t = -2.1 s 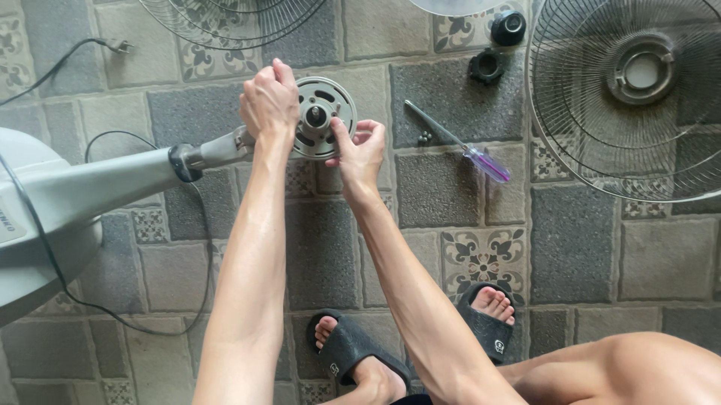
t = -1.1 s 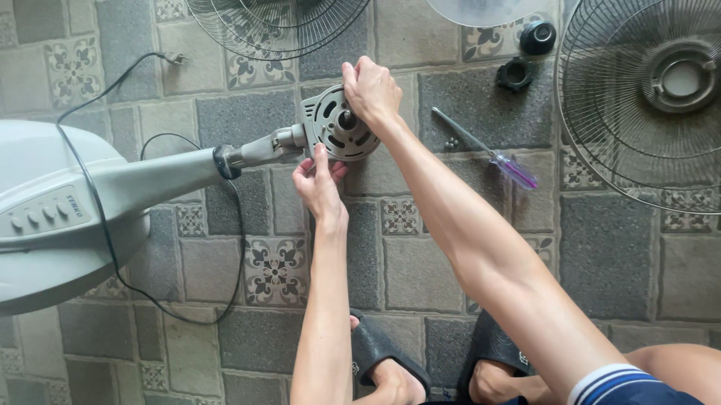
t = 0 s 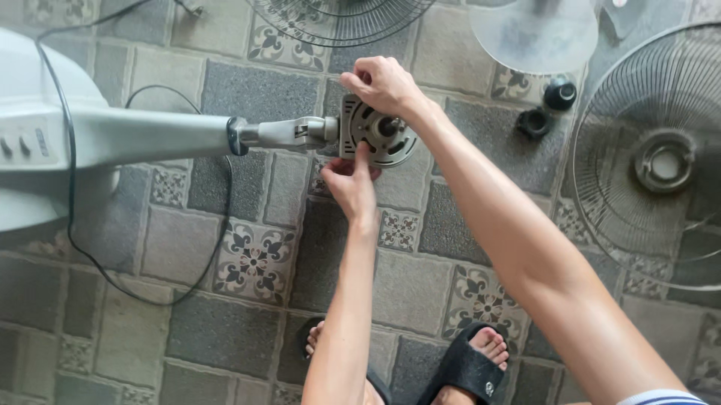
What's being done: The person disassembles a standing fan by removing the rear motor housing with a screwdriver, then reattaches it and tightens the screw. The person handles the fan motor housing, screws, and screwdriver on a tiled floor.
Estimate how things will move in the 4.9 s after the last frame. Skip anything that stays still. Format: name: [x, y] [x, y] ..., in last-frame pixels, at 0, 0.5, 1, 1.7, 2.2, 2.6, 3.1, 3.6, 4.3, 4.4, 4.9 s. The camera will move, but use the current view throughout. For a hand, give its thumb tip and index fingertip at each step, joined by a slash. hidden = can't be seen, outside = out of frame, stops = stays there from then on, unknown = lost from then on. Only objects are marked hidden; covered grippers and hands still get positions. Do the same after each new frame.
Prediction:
left hand: [360, 145]/[347, 158] [359, 146]/[351, 158] [358, 147]/[349, 158] [384, 80]/[361, 98] [371, 77]/[361, 103] [375, 80]/[362, 101] [352, 151]/[335, 159] [355, 151]/[342, 159] [358, 145]/[351, 155] stops
right hand: [345, 75]/[363, 84] [330, 81]/[344, 91] [329, 86]/[340, 95] [391, 171]/[393, 177] [374, 161]/[378, 167] [381, 160]/[381, 167] [402, 79]/[406, 97] [406, 83]/[402, 96] [334, 90]/[354, 101] [337, 90]/[357, 103] [337, 85]/[352, 97]

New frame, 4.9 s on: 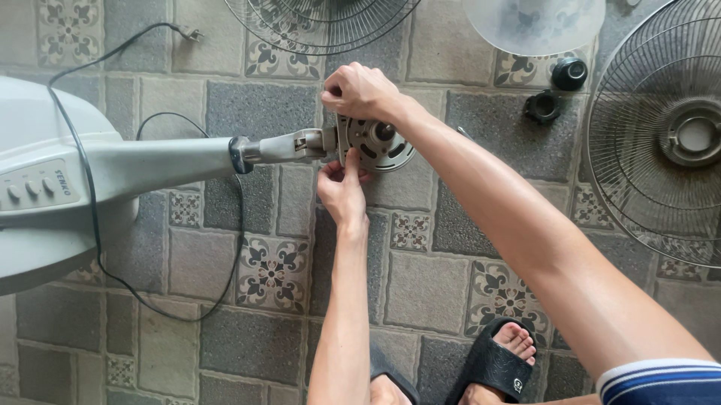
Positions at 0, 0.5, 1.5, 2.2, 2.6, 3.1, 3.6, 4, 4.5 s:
round slotted grey motor cover: [376, 137] [393, 139] [383, 140] stops
left hand: [354, 150]/[346, 159] [363, 85]/[349, 103] [362, 79]/[355, 103] [355, 164]/[348, 166] [356, 163]/[348, 166] [357, 163]/[348, 166] [341, 145]/[335, 151] [355, 86]/[343, 110] [349, 83]/[346, 103]
right hand: [329, 91]/[346, 101] [436, 140]/[439, 148] [399, 156]/[403, 161] [398, 88]/[409, 101] [399, 86]/[410, 99] [399, 86]/[409, 100] [409, 92]/[418, 103] [402, 154]/[413, 155] [402, 155]/[412, 155]

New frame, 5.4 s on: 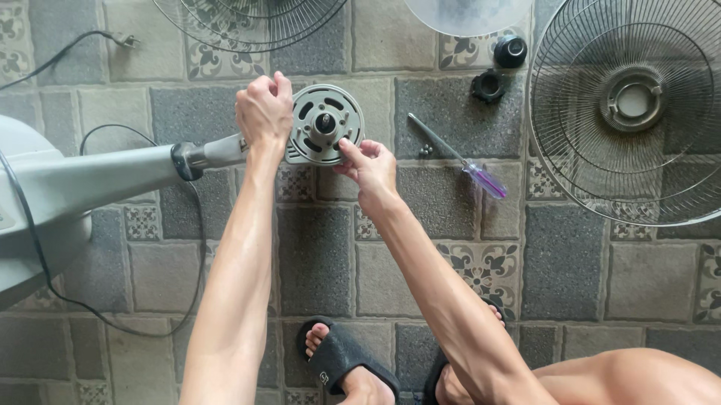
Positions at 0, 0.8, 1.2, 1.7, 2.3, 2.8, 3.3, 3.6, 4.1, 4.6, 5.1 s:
round slotted grey motor cover: [324, 125] [324, 123] [324, 122] [323, 124] [303, 124] [300, 124] [310, 129] [315, 134] [322, 109] [457, 68] [410, 82]
left hand: [280, 71]/[281, 93] [275, 69]/[280, 94] [275, 68]/[281, 91] [277, 68]/[280, 91] [291, 143]/[289, 147] [286, 141]/[287, 146] [292, 146]/[283, 146] [296, 150]/[289, 147] [288, 141]/[280, 132] [401, 108]/[389, 98] [385, 122]/[380, 123]
right hand: [345, 140]/[356, 141] [344, 139]/[354, 139] [345, 138]/[355, 138] [347, 135]/[363, 135] [324, 69]/[347, 80] [324, 71]/[346, 83] [335, 82]/[348, 77] [333, 80]/[335, 74] [341, 42]/[341, 34] [499, 28]/[488, 22] [444, 85]/[437, 78]

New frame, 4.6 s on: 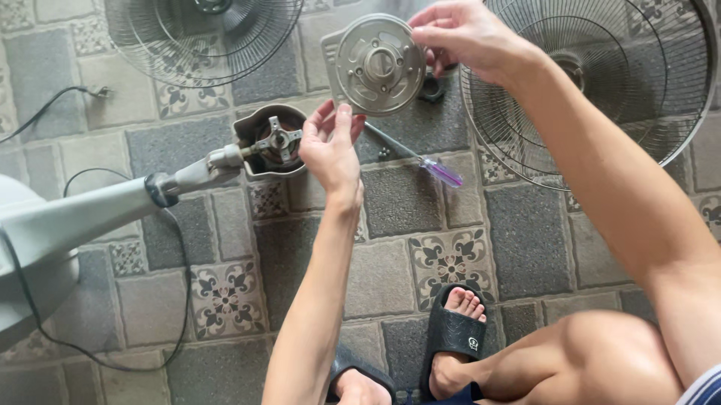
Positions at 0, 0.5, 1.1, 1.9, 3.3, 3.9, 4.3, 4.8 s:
round slotted grey motor cover: [376, 65] [356, 97] [347, 99] [342, 84] stops
left hand: [343, 107]/[334, 101] [346, 133]/[342, 135] [339, 133]/[335, 134] [380, 204]/[352, 171] [389, 220]/[354, 178] [403, 202]/[330, 188] [411, 200]/[338, 186] [418, 194]/[345, 184]
right hand: [415, 35]/[408, 32] [392, 94]/[386, 89] [396, 136]/[387, 108] [429, 184]/[422, 158] [452, 182]/[464, 153] [453, 92]/[482, 71] [444, 103]/[465, 63] [398, 63]/[410, 18]

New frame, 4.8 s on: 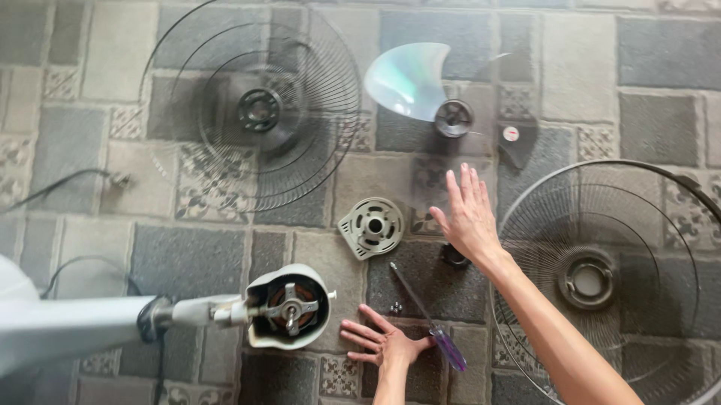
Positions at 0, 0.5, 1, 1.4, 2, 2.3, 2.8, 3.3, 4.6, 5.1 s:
left hand: [435, 336]/[356, 309] [437, 332]/[360, 306] [435, 330]/[360, 298] [434, 327]/[361, 296] [433, 322]/[363, 290] [432, 321]/[361, 292] [427, 323]/[353, 295] [427, 329]/[349, 300] [424, 329]/[346, 299] [432, 325]/[352, 298]
right hand: [434, 208]/[453, 169] [419, 212]/[432, 176] [328, 209]/[320, 170] [319, 211]/[312, 175] [320, 209]/[312, 173] [325, 207]/[320, 169] [373, 211]/[374, 174] [409, 232]/[412, 200] [456, 295]/[455, 263] [484, 325]/[481, 292]

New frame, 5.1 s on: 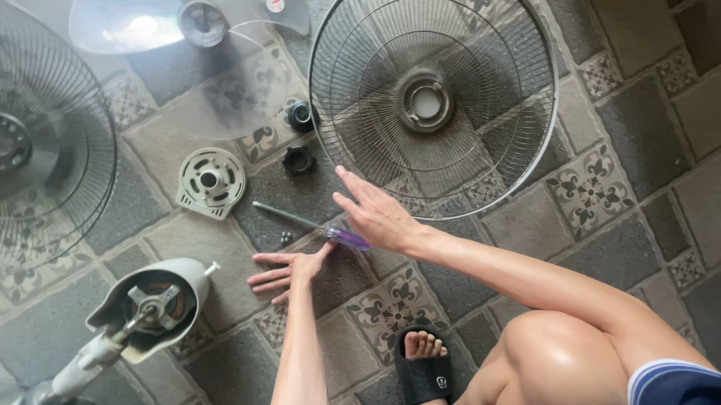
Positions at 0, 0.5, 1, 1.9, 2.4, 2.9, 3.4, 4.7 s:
left hand: [334, 238]/[252, 258] [332, 232]/[251, 246] [284, 262]/[238, 256] [158, 304]/[134, 322] [168, 306]/[139, 323] [172, 303]/[142, 321] [136, 302]/[130, 311] [215, 203]/[170, 190]
right hand: [356, 216]/[339, 190] [340, 218]/[326, 192] [250, 242]/[225, 216] [168, 256]/[139, 225] [171, 253]/[144, 220] [172, 260]/[138, 228] [228, 293]/[203, 274] [298, 238]/[287, 196]

